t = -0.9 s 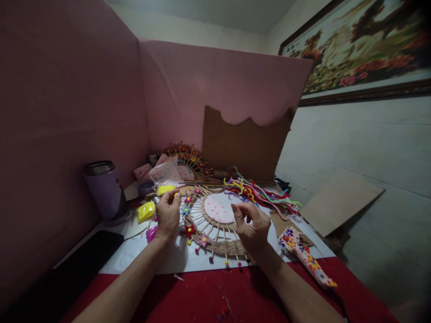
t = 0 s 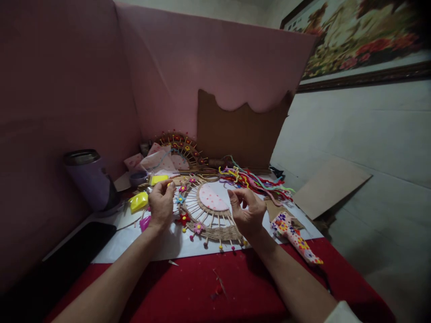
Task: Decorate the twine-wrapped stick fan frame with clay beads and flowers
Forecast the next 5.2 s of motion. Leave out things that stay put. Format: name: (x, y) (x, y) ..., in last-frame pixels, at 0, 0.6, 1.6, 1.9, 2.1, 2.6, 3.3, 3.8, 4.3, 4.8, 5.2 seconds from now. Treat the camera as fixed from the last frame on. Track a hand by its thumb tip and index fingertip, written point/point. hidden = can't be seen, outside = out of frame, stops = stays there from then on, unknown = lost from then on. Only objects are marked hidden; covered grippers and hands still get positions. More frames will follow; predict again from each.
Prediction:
small yellow clay bead: (170, 184) (170, 182) (163, 185) (161, 186) (159, 186) hidden hidden hidden hidden (157, 189) (158, 190)
right hand: (231, 193)/(232, 196) (236, 192)/(234, 198) (231, 195)/(234, 199) (232, 194)/(236, 199) (234, 193)/(238, 198) (239, 201)/(235, 203) (232, 196)/(230, 206) unknown

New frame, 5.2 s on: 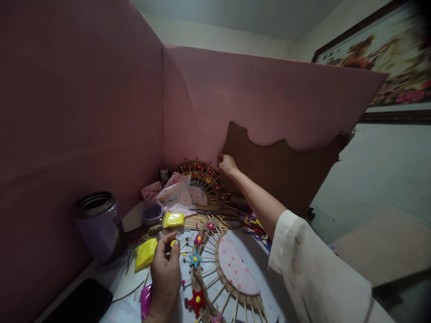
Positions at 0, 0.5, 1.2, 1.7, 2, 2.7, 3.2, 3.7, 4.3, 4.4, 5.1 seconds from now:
twine stick fan with red and yellow flowers: (198, 183) (198, 183) (198, 183) (198, 183) (198, 183) (197, 185) (195, 184) (192, 194) (192, 192) (194, 189) (199, 181)
right hand: (213, 160)/(215, 157) (208, 163)/(210, 161) (208, 161)/(209, 161) (209, 162)/(209, 162) (208, 174)/(211, 174) (215, 182)/(211, 180) (215, 176)/(210, 175) (213, 199)/(210, 201) (214, 193)/(209, 194) (212, 186)/(209, 188) (219, 182)/(215, 181)

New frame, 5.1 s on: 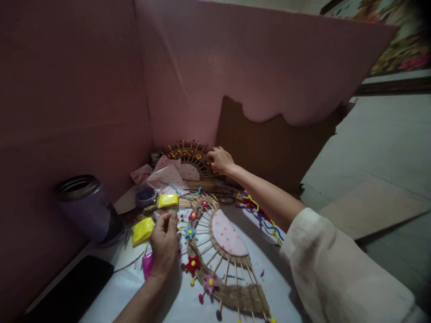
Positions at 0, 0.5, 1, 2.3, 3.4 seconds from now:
twine stick fan with multicolored flowers: (218, 252) (223, 250) (234, 251) (252, 210) (227, 217)
twine stick fan with red and yellow flowers: (189, 161) (191, 175) stops
left hand: (176, 214)/(177, 216) (173, 214)/(177, 218) (163, 211)/(169, 217) (186, 222)/(187, 228) (213, 242)/(207, 246)
right hand: (210, 162)/(207, 162) (224, 233)/(233, 224) (241, 234)/(244, 230) (248, 234)/(251, 226) (245, 243)/(238, 238)

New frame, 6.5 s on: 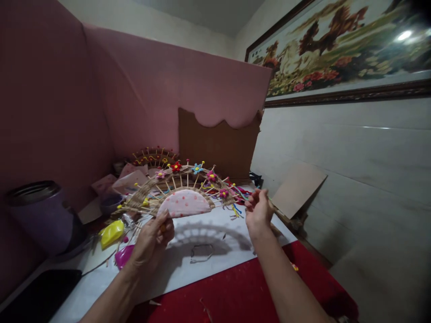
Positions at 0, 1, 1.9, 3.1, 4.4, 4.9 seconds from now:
twine stick fan with multicolored flowers: (181, 191) (179, 194) (179, 194) (182, 194) (198, 189) (198, 203)
left hand: (171, 211)/(167, 223) (181, 219)/(174, 228) (170, 211)/(168, 221) (172, 213)/(168, 224) (185, 219)/(185, 224) (201, 245)/(201, 255)
right hand: (259, 185)/(251, 185) (199, 192)/(195, 198) unknown

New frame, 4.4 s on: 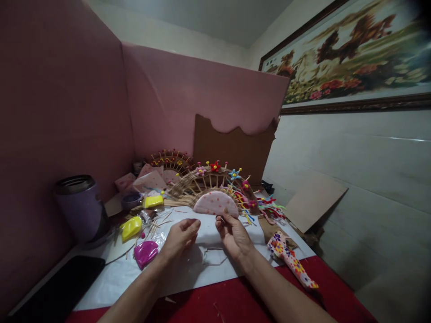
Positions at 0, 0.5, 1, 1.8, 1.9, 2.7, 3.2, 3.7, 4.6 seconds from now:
twine stick fan with multicolored flowers: (215, 191) (213, 205) (206, 215) (206, 214) (205, 217) (204, 226) (206, 229) stops
left hand: (202, 219)/(200, 224) (218, 246)/(216, 256) (216, 241)/(215, 252) (219, 245)/(212, 256) (218, 247)/(212, 257) (221, 259)/(220, 270) (205, 231)/(207, 230) (150, 193)/(152, 195) (165, 214)/(167, 213)
right hand: (220, 209)/(225, 211) (218, 214)/(222, 218) (214, 219)/(216, 221) (211, 226)/(215, 230) (210, 227)/(214, 230) (214, 232)/(216, 234) (230, 237)/(229, 236) (214, 214)/(210, 213) (212, 235)/(205, 230)

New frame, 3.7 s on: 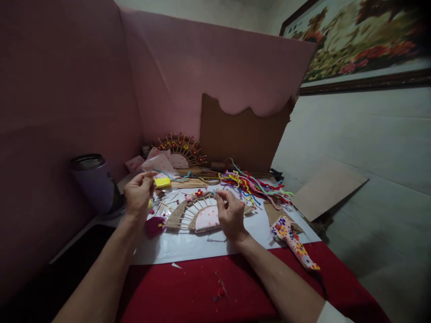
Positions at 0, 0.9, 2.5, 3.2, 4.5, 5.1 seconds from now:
left hand: (155, 173)/(158, 175) (172, 194)/(173, 194) (169, 188)/(168, 190) (180, 196)/(187, 194) (190, 198)/(194, 193) (192, 204)/(196, 208)
right hand: (218, 196)/(214, 194) (215, 214)/(208, 209) unknown

